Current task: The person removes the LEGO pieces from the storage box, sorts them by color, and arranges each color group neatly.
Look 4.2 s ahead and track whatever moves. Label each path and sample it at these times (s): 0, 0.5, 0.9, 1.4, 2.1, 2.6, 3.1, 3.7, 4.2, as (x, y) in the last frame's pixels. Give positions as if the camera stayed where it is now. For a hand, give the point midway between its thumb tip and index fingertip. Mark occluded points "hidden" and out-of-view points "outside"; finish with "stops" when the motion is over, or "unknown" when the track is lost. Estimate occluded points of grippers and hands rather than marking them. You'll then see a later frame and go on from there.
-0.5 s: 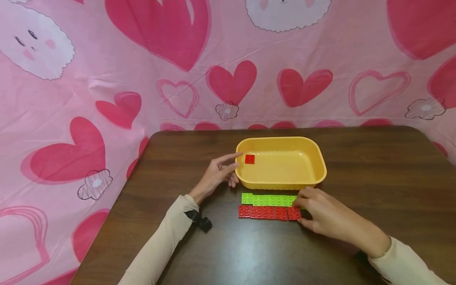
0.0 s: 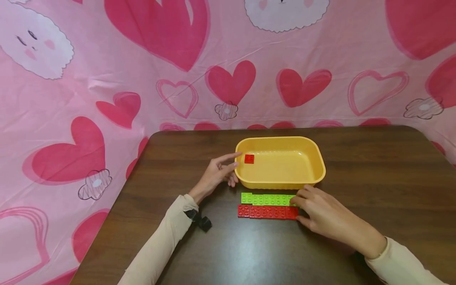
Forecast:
right hand: (295, 214) (297, 210) (299, 199) (298, 189) (288, 169) (275, 162) (261, 156) (254, 151) (251, 151)

